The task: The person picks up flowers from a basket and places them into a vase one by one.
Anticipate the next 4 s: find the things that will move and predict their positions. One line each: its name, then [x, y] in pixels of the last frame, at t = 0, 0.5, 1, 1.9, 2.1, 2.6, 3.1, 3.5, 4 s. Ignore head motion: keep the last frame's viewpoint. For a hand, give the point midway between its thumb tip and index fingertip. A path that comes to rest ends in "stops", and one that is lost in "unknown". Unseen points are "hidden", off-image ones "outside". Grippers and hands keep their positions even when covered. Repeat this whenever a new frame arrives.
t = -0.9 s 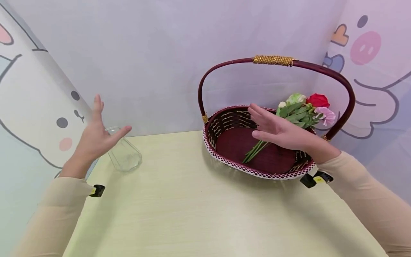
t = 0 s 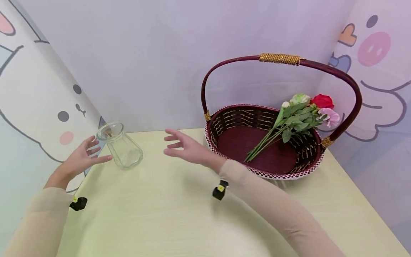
clear glass vase: [122, 146] [122, 146] [122, 146] [135, 151] [143, 154] [157, 164] [172, 166] [176, 163] [177, 161]
left hand: [97, 146] [107, 147] [111, 144] [129, 154] [135, 158] [152, 167] [166, 169] [170, 166] [171, 166]
right hand: [163, 141] [140, 155] [136, 154] [139, 153] [143, 153] [159, 165] [174, 168] [178, 164] [180, 163]

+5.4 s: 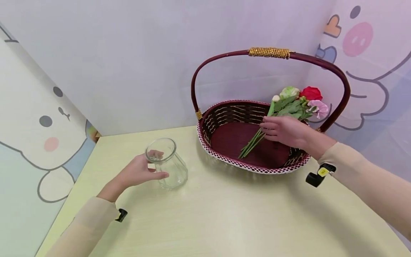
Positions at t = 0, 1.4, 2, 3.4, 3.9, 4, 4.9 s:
pink carnation: [299, 115] [299, 115] [293, 116] [286, 117] [274, 115] [272, 114] [241, 121]
right hand: [266, 118] [290, 120] [284, 119] [277, 117] [268, 121] [266, 121] [241, 125]

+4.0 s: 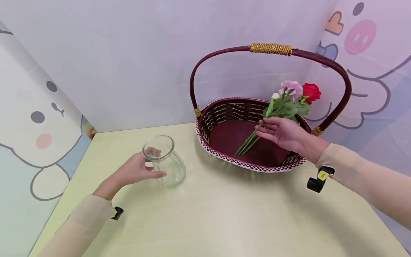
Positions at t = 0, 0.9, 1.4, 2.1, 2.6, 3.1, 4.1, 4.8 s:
pink carnation: [274, 113] [242, 120] [225, 124] [201, 117] [182, 109] [162, 97] [118, 67] [135, 104]
right hand: [266, 119] [241, 124] [223, 130] [201, 125] [183, 114] [162, 102] [117, 75] [134, 112]

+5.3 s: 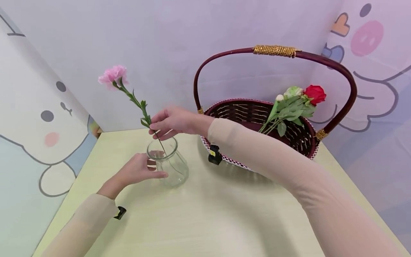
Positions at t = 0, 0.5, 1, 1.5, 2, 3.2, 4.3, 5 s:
pink carnation: [146, 118] [149, 128] [143, 129] [136, 131] stops
right hand: [147, 130] [152, 140] [149, 141] [147, 134] [146, 135] [165, 113] [239, 103] [270, 113]

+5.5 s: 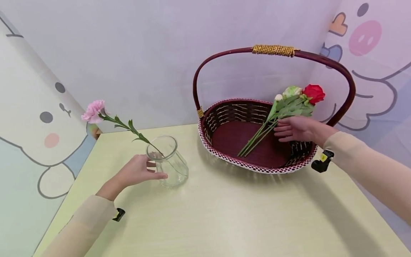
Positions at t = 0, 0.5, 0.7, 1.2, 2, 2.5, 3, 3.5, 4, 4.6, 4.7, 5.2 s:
red rose: [290, 111] [290, 111] [290, 111] [288, 111] [289, 111] [290, 109] [287, 108] [287, 109] [284, 110] [268, 112] [266, 111] [261, 112]
right hand: [281, 121] [279, 124] [275, 123] [275, 123] [272, 125] [273, 124] [273, 122] [272, 123] [269, 123] [261, 121] [259, 121] [256, 122]

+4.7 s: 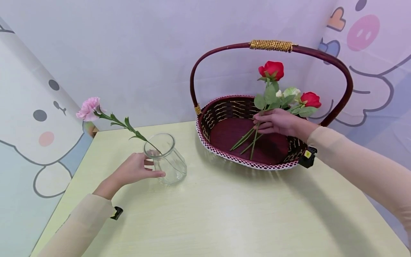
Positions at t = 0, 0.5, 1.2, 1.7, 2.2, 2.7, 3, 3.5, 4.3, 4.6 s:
red rose: [264, 106] [258, 107] [248, 105] [240, 110] [230, 114] [222, 107] [216, 98] [202, 100] [181, 104] [176, 107]
right hand: [257, 118] [254, 119] [247, 120] [240, 124] [237, 129] [229, 122] [220, 115] [205, 114] [183, 121] [178, 122]

